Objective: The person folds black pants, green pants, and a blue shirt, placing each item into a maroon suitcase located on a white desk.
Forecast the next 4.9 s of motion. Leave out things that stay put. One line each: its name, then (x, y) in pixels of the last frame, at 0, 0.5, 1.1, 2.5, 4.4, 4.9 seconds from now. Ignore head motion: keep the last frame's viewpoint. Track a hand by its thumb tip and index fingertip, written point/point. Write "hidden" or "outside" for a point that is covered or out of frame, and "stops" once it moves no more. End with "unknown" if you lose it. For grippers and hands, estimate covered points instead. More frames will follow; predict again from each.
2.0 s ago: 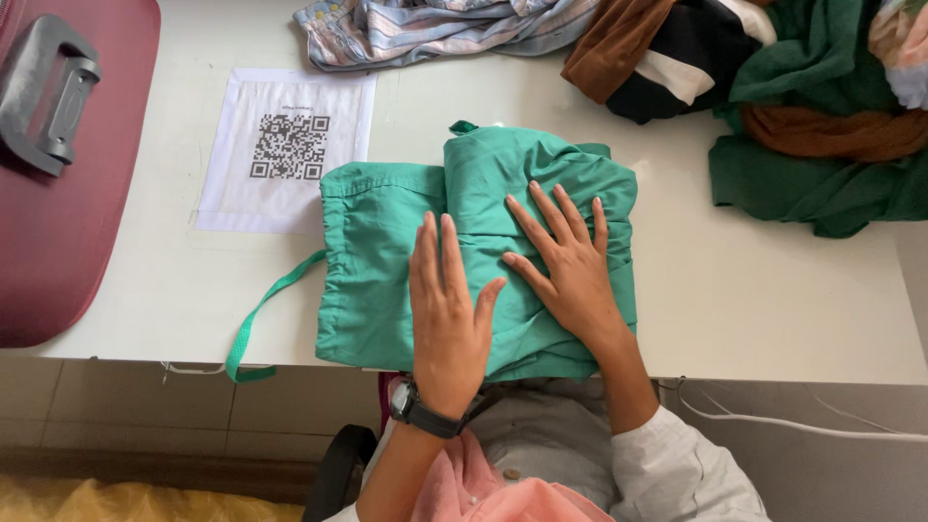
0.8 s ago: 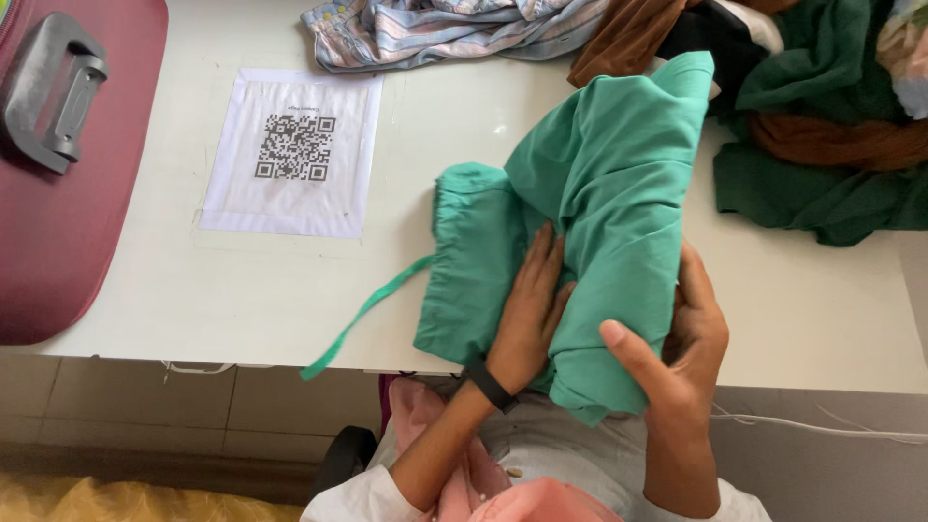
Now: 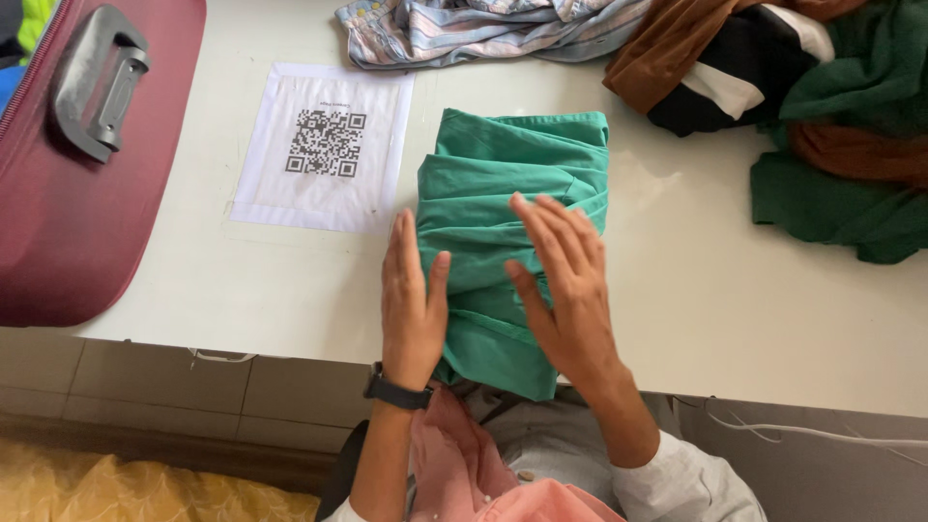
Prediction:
teal drawstring pants: (510, 246) (520, 247) (512, 243) (507, 252) outside outside
left hand: (447, 256)/(410, 215) (482, 242)/(454, 191) (399, 321)/(392, 310) (451, 287)/(470, 265) outside outside
right hand: (503, 272)/(515, 206) (539, 246)/(540, 195) (590, 286)/(611, 245) (583, 313)/(590, 243) unknown

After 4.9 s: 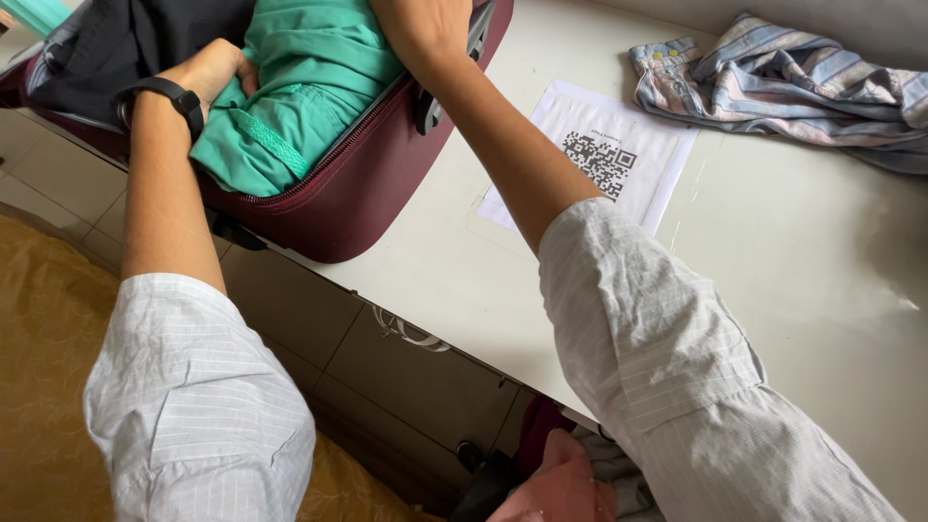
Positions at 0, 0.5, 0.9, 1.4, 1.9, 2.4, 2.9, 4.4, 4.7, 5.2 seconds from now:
teal drawstring pants: (302, 90) (316, 103) (323, 105) (326, 88) (301, 98) (306, 102) (313, 110) (296, 69) (296, 69) hidden
left hand: (250, 90)/(262, 88) (322, 45)/(311, 22) (306, 166)/(306, 85) (310, 173)/(325, 106) (286, 15)/outside (297, 23)/(267, 10) unknown

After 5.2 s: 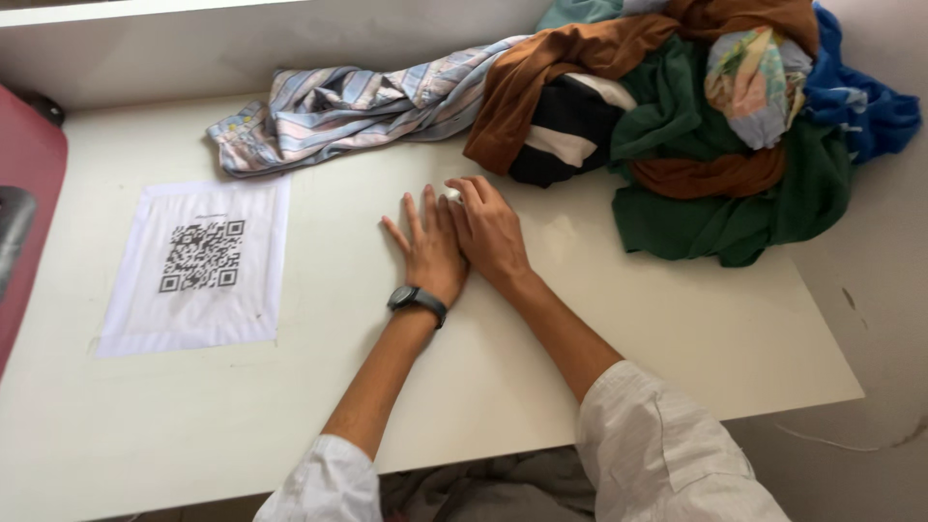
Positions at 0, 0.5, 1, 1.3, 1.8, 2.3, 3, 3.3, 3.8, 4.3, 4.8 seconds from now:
dark green drawstring pants: (703, 160) (703, 160) (715, 159) (681, 163) (614, 197) (596, 207) (474, 236) (413, 232) (395, 235) (386, 246) (368, 224)
brown garment: (566, 61) (566, 61) (566, 61) (566, 61) (566, 61) (566, 61) (544, 139) (549, 148) (539, 149) (562, 156) (557, 160)
left hand: (458, 241)/(445, 196) (451, 232)/(437, 199) (456, 231)/(441, 198) (452, 227)/(442, 203) (416, 197)/(450, 196) (446, 226)/(462, 214) (292, 259)/(318, 245) (196, 227)/(204, 234) (107, 238)/(104, 242) (502, 272)/(491, 215) (336, 196)/(339, 181)
right hand: (453, 207)/(450, 187) (590, 129)/(607, 102) (605, 133)/(606, 131) (535, 164)/(536, 161) (433, 244)/(427, 231) (423, 291)/(423, 289) (532, 184)/(519, 143) (548, 213)/(534, 168) (620, 286)/(578, 207) (598, 293)/(549, 215) (619, 329)/(596, 213)

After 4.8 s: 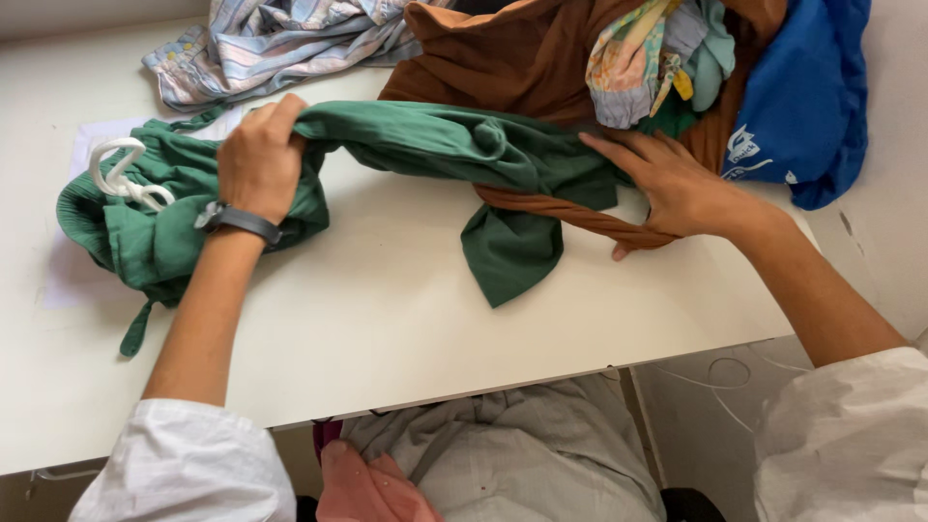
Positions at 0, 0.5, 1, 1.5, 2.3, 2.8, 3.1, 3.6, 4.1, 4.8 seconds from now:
dark green drawstring pants: (341, 160) (218, 128) (261, 199) (351, 254) (299, 201) (279, 236) (295, 243) (338, 242) (353, 254) (300, 202)
brown garment: (536, 70) (519, 72) (522, 69) (526, 61) (513, 66) stops
left hand: (302, 128)/(303, 110) (96, 134)/(96, 111) (366, 241)/(373, 199) (316, 269)/(278, 222) (28, 122)/outside (47, 341)/(3, 290) (111, 295)/(53, 260) (329, 324)/(281, 220) (181, 187)/(170, 159) outside
right hand: (608, 263)/(585, 138) (627, 237)/(591, 157) (479, 186)/(462, 141) (538, 147)/(501, 101) (562, 38)/(546, 9) (607, 190)/(584, 145) (600, 254)/(581, 194) (568, 228)/(570, 172) (452, 139)/(450, 102) (550, 5)/outside

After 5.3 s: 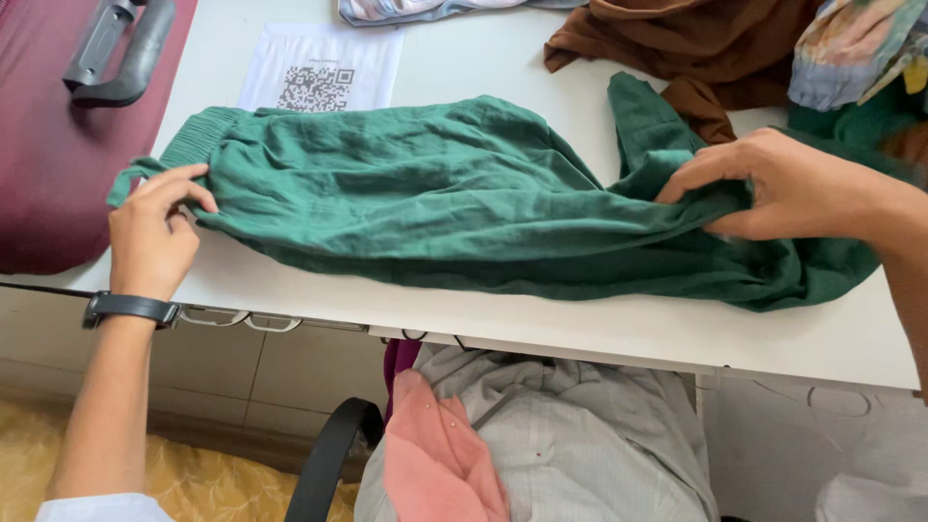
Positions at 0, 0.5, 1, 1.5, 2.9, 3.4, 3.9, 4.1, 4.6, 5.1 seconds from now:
dark green drawstring pants: (471, 196) (497, 202) (452, 188) (356, 177) (350, 165) (352, 166) (382, 185) (381, 186) (397, 186) (398, 198)
left hand: (172, 217)/(201, 205) (525, 189)/(530, 170) (439, 184)/(446, 136) (309, 168)/(305, 131) (179, 22)/(215, 41) (267, 112)/(290, 116) (271, 107)/(296, 115) (275, 108)/(299, 116) (294, 109)/(307, 100) (320, 121)/(345, 126)
right hand: (705, 231)/(660, 201) (695, 259)/(652, 223) (705, 196)/(685, 164) (600, 196)/(605, 170) (628, 178)/(637, 163) (698, 146)/(712, 131) (683, 123)/(674, 147) (653, 153)/(680, 117) (700, 120)/(720, 107) (578, 205)/(578, 131)

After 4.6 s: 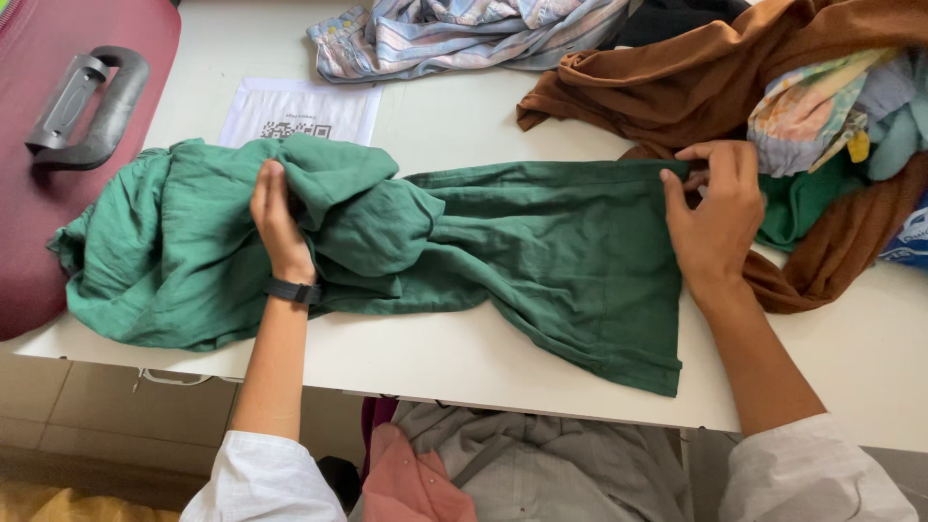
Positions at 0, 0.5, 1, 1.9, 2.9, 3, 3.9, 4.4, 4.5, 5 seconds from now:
dark green drawstring pants: (370, 246) (371, 257) (368, 250) (383, 242) (407, 234) (409, 234) (346, 242) (357, 249) (368, 251) (466, 281)
left hand: (272, 167)/(286, 157) (298, 178)/(325, 180) (431, 200)/(434, 182) (480, 200)/(485, 171) (615, 327)/(626, 296) (617, 309)/(625, 294) (479, 272)/(470, 210) (522, 290)/(501, 221) (549, 296)/(526, 226) (732, 317)/(686, 248)
right hand: (668, 176)/(686, 164) (553, 258)/(551, 186) (603, 189)/(573, 171) (625, 186)/(617, 189) (652, 236)/(671, 127) (656, 235)/(649, 142) (637, 196)/(643, 216) (584, 263)/(598, 244) (612, 242)/(602, 213) (816, 223)/(797, 140)

